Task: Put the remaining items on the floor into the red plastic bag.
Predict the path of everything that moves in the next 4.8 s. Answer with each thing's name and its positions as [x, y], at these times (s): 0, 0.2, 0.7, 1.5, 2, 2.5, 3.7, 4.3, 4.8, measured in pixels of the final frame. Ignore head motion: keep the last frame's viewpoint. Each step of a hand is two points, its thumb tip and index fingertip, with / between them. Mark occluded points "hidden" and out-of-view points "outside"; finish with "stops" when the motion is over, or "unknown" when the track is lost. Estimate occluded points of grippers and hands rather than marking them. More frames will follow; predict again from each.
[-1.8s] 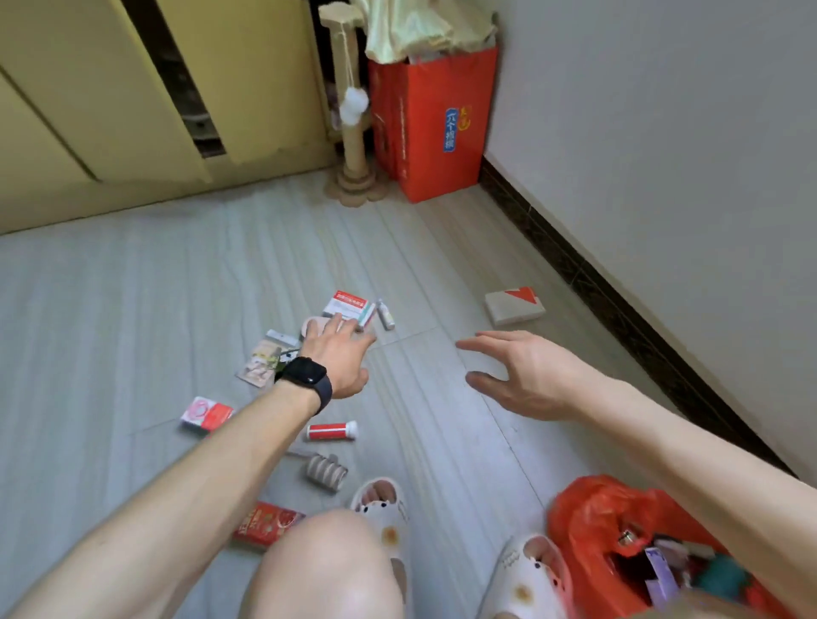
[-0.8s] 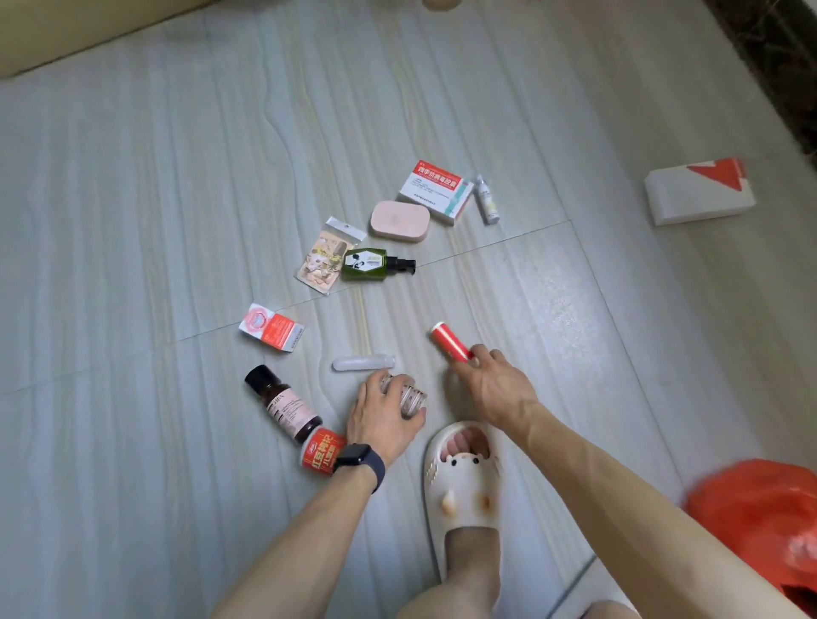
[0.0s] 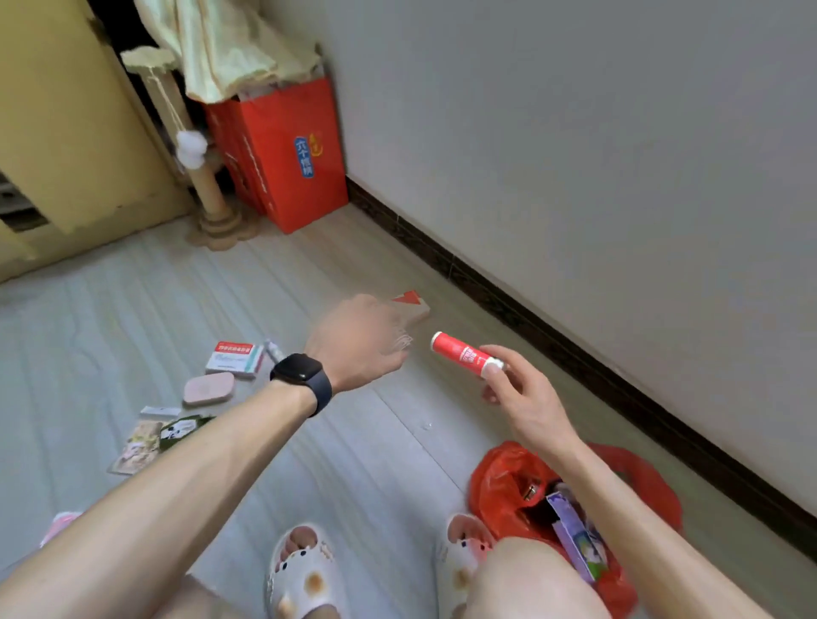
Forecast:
red plastic bag: [568, 517] [568, 517] [568, 517] [570, 529] [549, 512] stops
red tube with white cap: [466, 355] [592, 478] [666, 576] hidden hidden hidden hidden hidden hidden
small ribbed clear container: [398, 337] [487, 394] [563, 552] [552, 552] stops
slim translucent case: [192, 525] [192, 525] [192, 525] [192, 525] [192, 525] [192, 525] [212, 492] [376, 394] [561, 438]
red drink can: hidden hidden hidden hidden hidden hidden [198, 605] [299, 435] [438, 378]
left hand: [408, 351]/[398, 321] [512, 415]/[499, 387] [585, 568]/[581, 503] [503, 465]/[514, 451] [483, 466]/[492, 422] [174, 415]/[168, 365] outside/[186, 572] [304, 456]/[277, 432] [440, 407]/[429, 349]
right hand: [487, 366]/[476, 354] [614, 506]/[604, 488] [695, 612]/[680, 589] [587, 559]/[597, 526] [595, 541]/[597, 526] [308, 408]/[294, 367] [237, 503]/[226, 495] [382, 391]/[387, 384] [578, 452]/[588, 454]

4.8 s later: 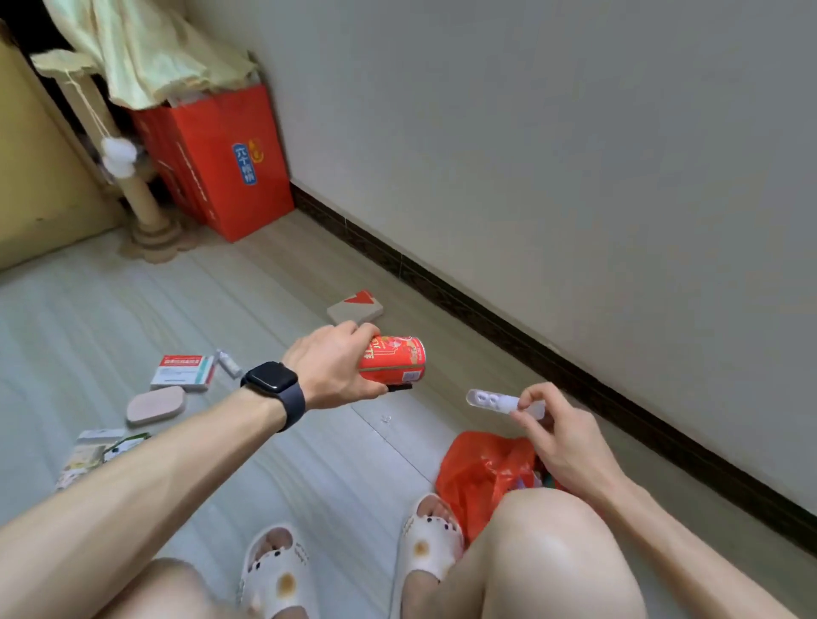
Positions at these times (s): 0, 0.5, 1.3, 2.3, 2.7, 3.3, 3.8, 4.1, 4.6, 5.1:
red plastic bag: [492, 475] [492, 475] [529, 501] [535, 507] [518, 477] [443, 418] [439, 414] [443, 417] [440, 432] [428, 406]
slim translucent case: [500, 403] [572, 558] hidden hidden hidden hidden hidden hidden hidden hidden
red drink can: [388, 360] [524, 460] [553, 491] [584, 527] hidden hidden hidden hidden hidden hidden
left hand: [391, 387]/[378, 335] [526, 479]/[534, 430] [566, 492]/[539, 470] [482, 464]/[476, 457] [496, 358]/[491, 374] [388, 389]/[412, 384] [412, 350]/[433, 349] [369, 396]/[392, 345] [382, 426]/[391, 360] [333, 390]/[339, 353]
right hand: [515, 412]/[523, 413] [573, 571]/[580, 571] [610, 512]/[608, 480] [574, 537]/[596, 523] [600, 431]/[594, 407] [527, 402]/[516, 393] [511, 389]/[501, 389] [500, 443]/[514, 375] [479, 430]/[501, 385] [414, 393]/[414, 362]

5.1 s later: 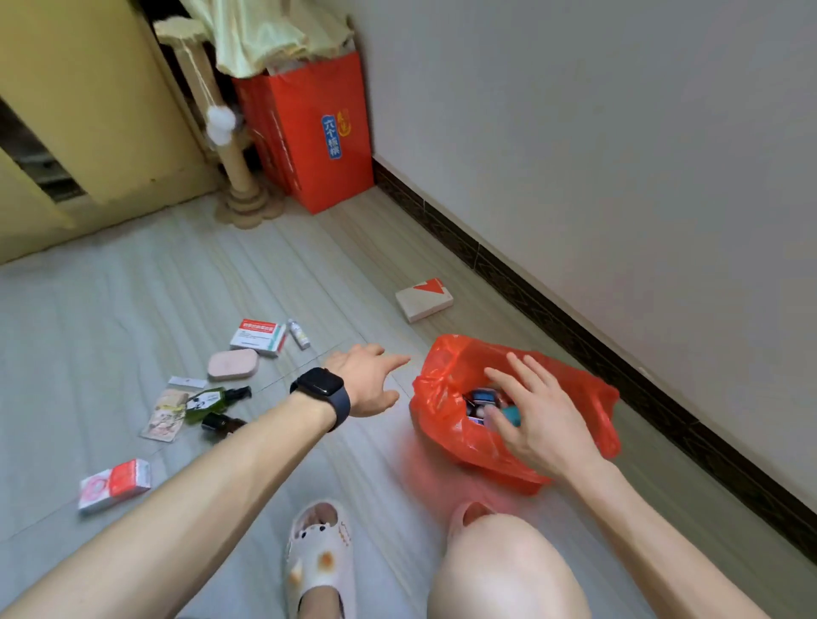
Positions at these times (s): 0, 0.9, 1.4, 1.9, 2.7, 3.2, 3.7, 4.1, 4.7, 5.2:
brown bottle with pink label: [223, 425] [223, 425] [219, 420] [292, 385] [543, 479] [555, 444] [495, 366] [480, 421] stops
small pink and red box: [115, 484] [115, 484] [128, 488] [236, 434] [472, 385] [516, 416] [524, 400] [529, 388] stops
left hand: [399, 387]/[408, 349] [133, 517]/[124, 480] [130, 491]/[133, 454] [235, 415]/[236, 424] [484, 393]/[474, 356] [516, 422]/[518, 365] [421, 389]/[432, 370] [442, 407]/[459, 362] [429, 388]/[432, 348] [283, 324]/[283, 283]
right hand: [486, 406]/[488, 371] [238, 461]/[225, 440] [236, 441]/[218, 406] [291, 404]/[264, 352] [528, 470]/[585, 432] [535, 441]/[598, 400] [477, 368]/[518, 343] [486, 433]/[496, 415] [533, 428]/[547, 390] [365, 305]/[366, 263]

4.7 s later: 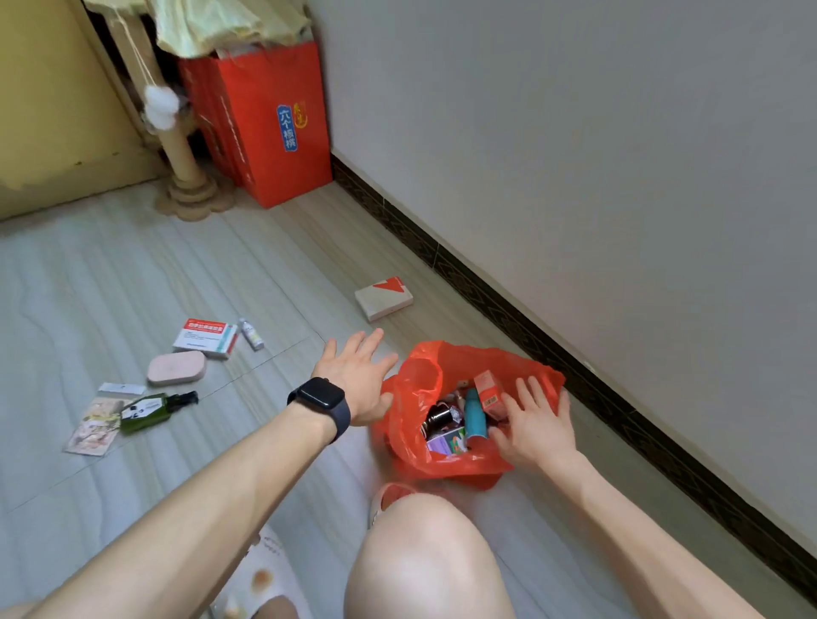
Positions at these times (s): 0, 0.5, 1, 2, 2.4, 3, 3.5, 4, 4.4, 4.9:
white box with red triangle: [383, 297] [383, 297] [383, 297] [310, 361] [458, 378] [543, 426] [475, 411] [455, 414] stops
small white tube: [251, 334] [251, 334] [251, 334] [248, 384] [331, 338] [470, 416] hidden hidden hidden hidden
left hand: [392, 389]/[395, 349] [237, 325]/[237, 281] [256, 347]/[244, 311] [256, 397]/[248, 364] [345, 357]/[332, 315] [470, 441]/[489, 386] [400, 400]/[416, 374] [422, 404]/[430, 358] [209, 359]/[213, 321] [147, 475]/[129, 439]
right hand: [492, 424]/[505, 387] [326, 305]/[327, 261] [362, 317]/[375, 289] [292, 377]/[307, 326] [462, 390]/[454, 336] [556, 414]/[519, 410] [476, 366]/[461, 399] [445, 398]/[446, 370] [295, 337]/[282, 303] [215, 416]/[210, 399]

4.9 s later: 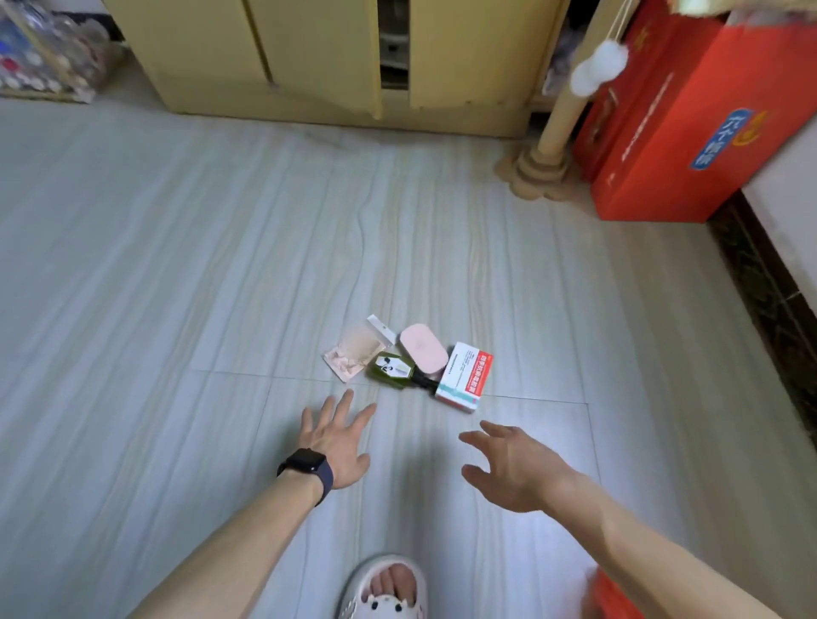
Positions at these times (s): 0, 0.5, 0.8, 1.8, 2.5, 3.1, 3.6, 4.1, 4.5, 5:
red plastic bag: [610, 597] [610, 597] [610, 597] [610, 597] outside outside outside stops
green pump bottle: [397, 370] [397, 370] [397, 431] outside outside outside stops
white medicine box with red and teal stripes: [465, 375] [465, 375] [485, 448] outside outside stops
pink rounded case: [424, 348] [424, 348] [424, 348] [424, 348] [424, 348] [424, 348] [424, 348] [424, 348] [424, 348] [435, 365]
illustrated flat packet: [357, 348] [357, 348] [357, 348] [357, 348] [357, 348] [357, 348] [357, 348] [357, 348] [357, 348] [372, 363]
left hand: [369, 449]/[373, 398] [406, 399]/[409, 354] [391, 455]/[392, 421] outside outside outside [792, 604]/[773, 519] [349, 383]/[348, 336] [348, 390]/[336, 351] [362, 386]/[350, 359]
right hand: [464, 462]/[461, 426] [436, 415]/[457, 372] [454, 472]/[481, 457] outside outside outside outside [517, 486]/[503, 423] [425, 425]/[425, 386] [441, 404]/[437, 377]

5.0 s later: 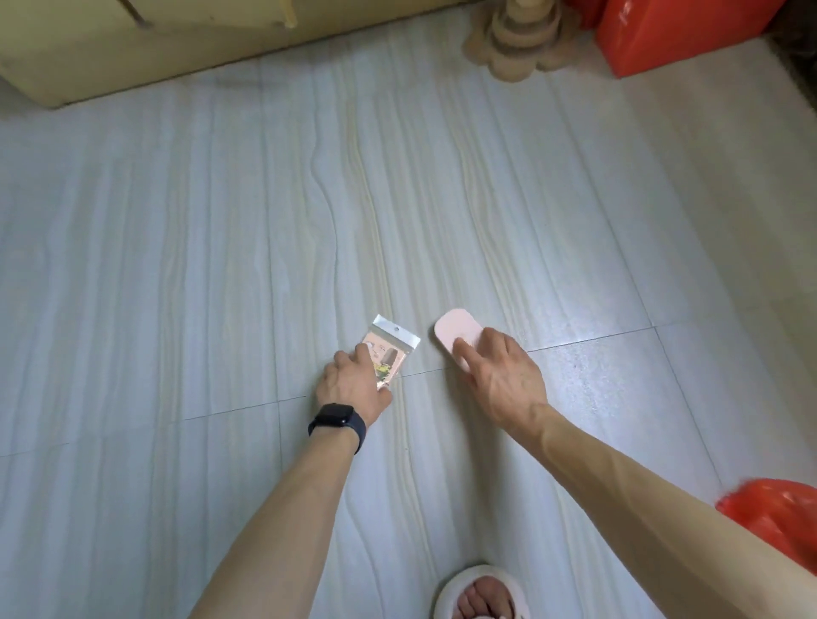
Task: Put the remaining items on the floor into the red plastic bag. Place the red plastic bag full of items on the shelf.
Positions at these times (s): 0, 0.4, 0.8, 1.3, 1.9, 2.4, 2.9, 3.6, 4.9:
red plastic bag: [772, 517] [772, 517] [772, 517] [772, 517] [772, 517] [791, 552] [734, 513] [768, 523] [748, 471]
pink rounded case: [460, 334] [558, 430] outside outside outside outside outside outside hidden
illustrated flat packet: [386, 354] [449, 388] outside outside outside hidden outside outside hidden
left hand: [382, 386]/[359, 358] [451, 428]/[426, 360] outside/[779, 365] outside outside outside outside outside outside
right hand: [479, 380]/[466, 350] [563, 469]/[569, 387] outside outside outside unknown

